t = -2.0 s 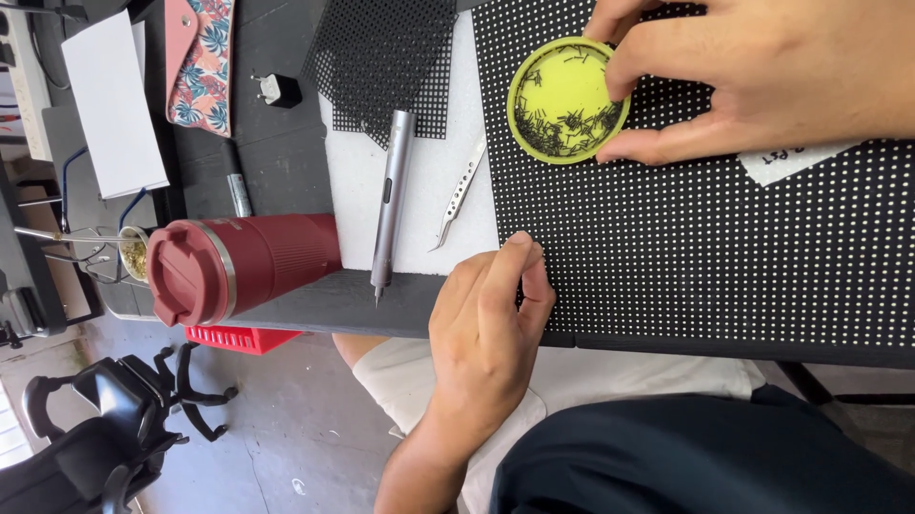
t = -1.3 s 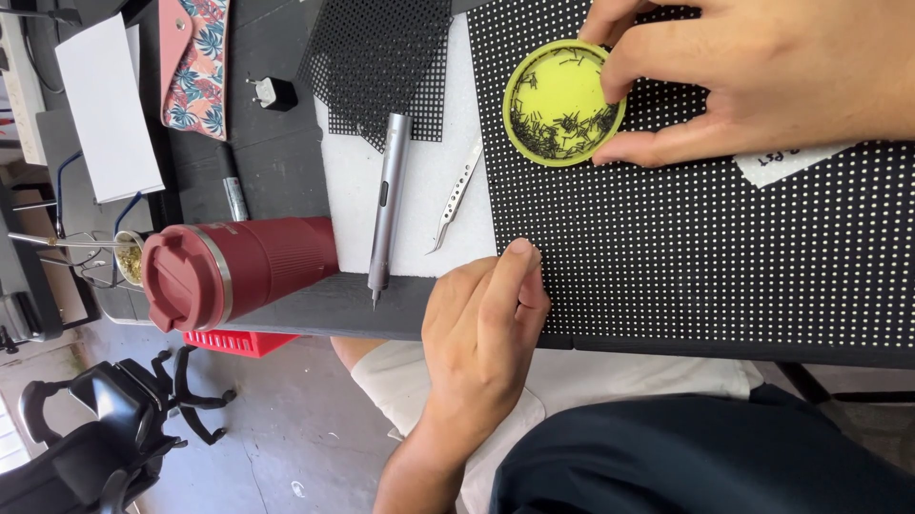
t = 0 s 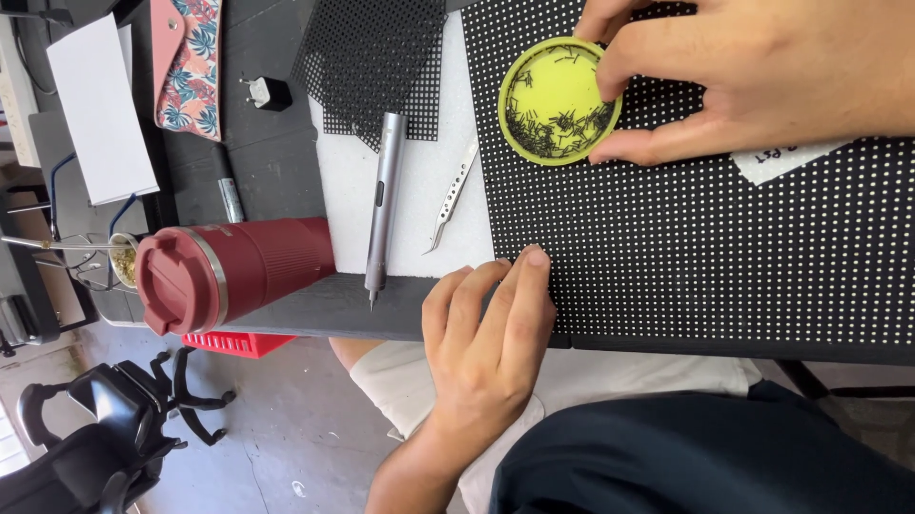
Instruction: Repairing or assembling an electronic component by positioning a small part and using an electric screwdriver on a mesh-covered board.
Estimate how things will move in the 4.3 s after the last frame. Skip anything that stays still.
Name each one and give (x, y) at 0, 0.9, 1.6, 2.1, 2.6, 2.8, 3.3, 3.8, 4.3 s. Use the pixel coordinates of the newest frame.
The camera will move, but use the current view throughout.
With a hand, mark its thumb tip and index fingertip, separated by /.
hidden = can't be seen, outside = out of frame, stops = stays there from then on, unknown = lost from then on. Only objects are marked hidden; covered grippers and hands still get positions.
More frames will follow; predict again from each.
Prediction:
yellow-green round dish of small black screws: (559, 101) (565, 106) (579, 103) (577, 110) (576, 108) (577, 105) (578, 99) stops
left hand: (528, 281)/(538, 259) (558, 158)/(540, 123) (565, 125)/(559, 134) (562, 122)/(562, 115) (544, 173)/(567, 168) (559, 200)/(565, 200) (578, 257)/(587, 246) (583, 251)/(590, 245) (591, 253)/(600, 244)
right hand: (608, 160)/(620, 81) (608, 161)/(636, 82) (614, 165)/(644, 81) (619, 166)/(649, 83) (616, 160)/(644, 83) (616, 157)/(648, 81) (619, 151)/(647, 74) (618, 156)/(645, 79) (625, 155)/(654, 78)

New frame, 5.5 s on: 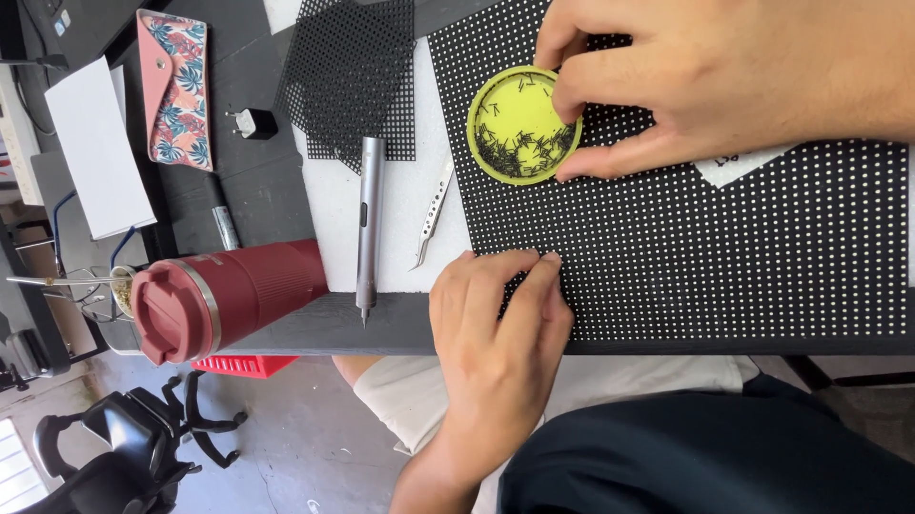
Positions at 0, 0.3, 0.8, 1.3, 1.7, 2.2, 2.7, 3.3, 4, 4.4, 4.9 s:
left hand: (544, 271)/(554, 262) (535, 289)/(546, 263) (496, 168)/(485, 145) (514, 162)/(509, 155) (514, 139)/(498, 148) (514, 151)/(508, 165) (493, 151)/(517, 143) (487, 161)/(479, 118) (588, 268)/(558, 279) (591, 258)/(573, 283) (590, 261)/(596, 280)
right hand: (566, 172)/(583, 96) (561, 172)/(578, 94) (563, 173)/(581, 92) (572, 183)/(568, 93) stops

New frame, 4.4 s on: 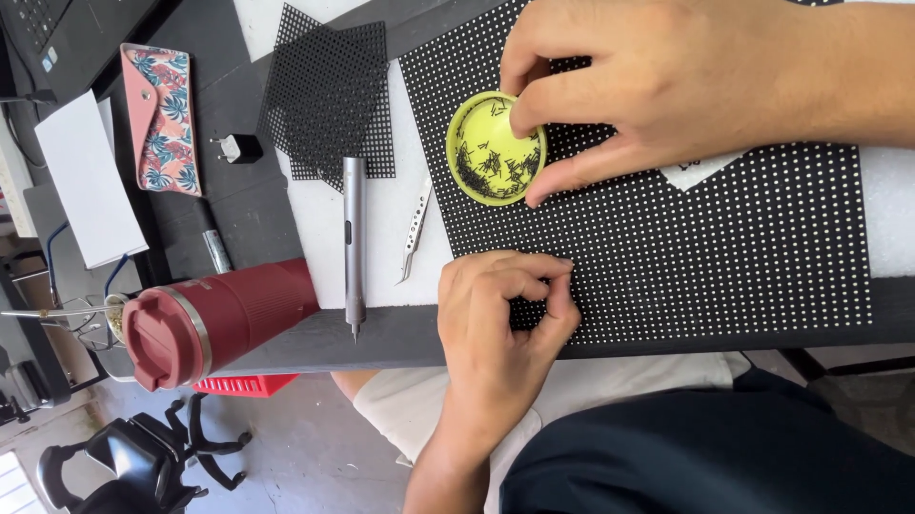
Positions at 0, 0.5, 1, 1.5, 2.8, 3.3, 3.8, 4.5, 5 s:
left hand: (557, 270)/(538, 297) (555, 274)/(557, 293) (553, 271)/(558, 259) (547, 299)/(569, 265) (469, 165)/(463, 175) (482, 160)/(482, 144) (577, 276)/(588, 273) (591, 271)/(614, 301) (614, 286)/(641, 285)

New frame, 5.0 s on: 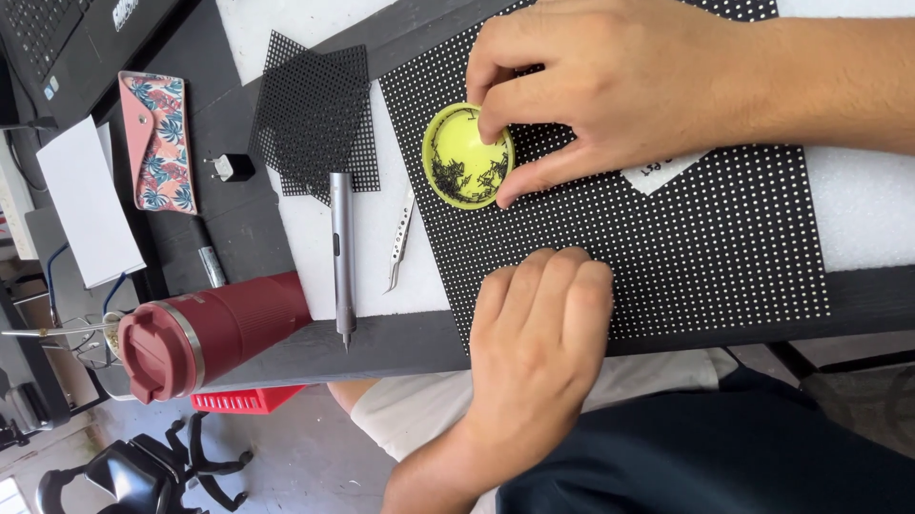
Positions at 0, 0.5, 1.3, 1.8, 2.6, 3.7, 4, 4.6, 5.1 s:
yellow-green round dish of small black screws: (467, 156) (467, 157) (442, 159) (444, 156) (434, 159) (439, 161) stops
left hand: (569, 280)/(596, 279) (616, 268)/(612, 266) (424, 219)/(408, 191) (423, 167)/(408, 180) (398, 163)/(391, 187) (400, 200)/(403, 194) (401, 207)/(399, 201) (392, 220)/(368, 218) (404, 337)/(378, 339)
right hand: (500, 203)/(497, 131) (506, 206)/(496, 129) (486, 213)/(474, 133) (482, 219)/(480, 136) (482, 217)/(465, 137) (480, 210)/(466, 136) (483, 217)/(470, 139) (488, 217)/(471, 139) (486, 207)/(465, 135)

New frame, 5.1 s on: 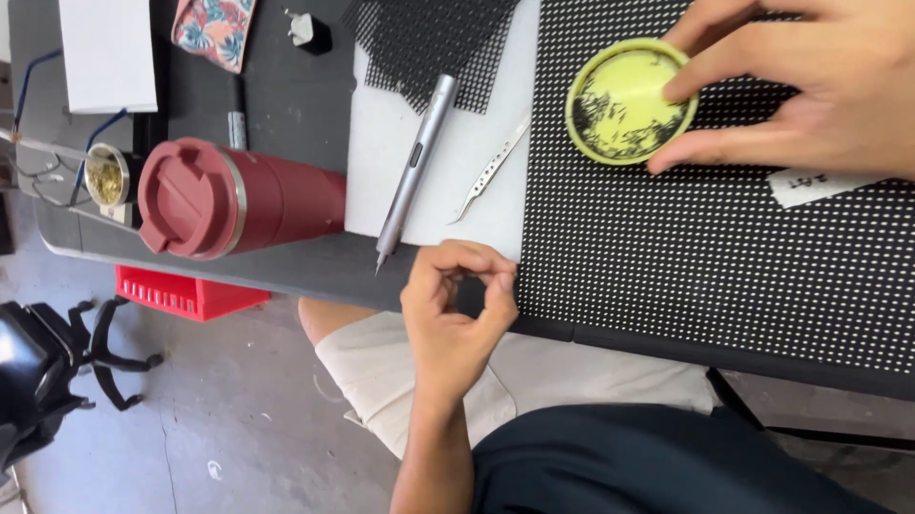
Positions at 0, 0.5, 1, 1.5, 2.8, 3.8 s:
yellow-green round dish of small black screws: (631, 101) (631, 93) (629, 97) (628, 99) (650, 115) (653, 95)
left hand: (504, 273)/(483, 265) (511, 275)/(492, 269) (506, 278)/(519, 276) (495, 315)/(517, 301) (611, 109)/(591, 125) (615, 75)/(645, 62)
right hand: (653, 167)/(672, 81) (662, 162)/(671, 73) (661, 164)/(668, 78) (660, 167)/(667, 80) (672, 192)/(696, 98) (680, 167)/(697, 83)

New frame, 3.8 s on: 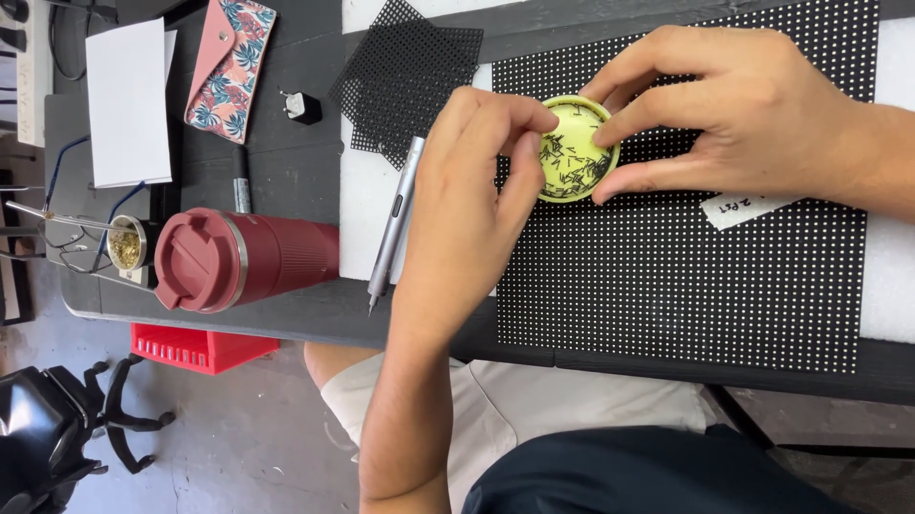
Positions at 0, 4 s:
left hand: (526, 139)/(547, 129) (451, 318)/(442, 303)

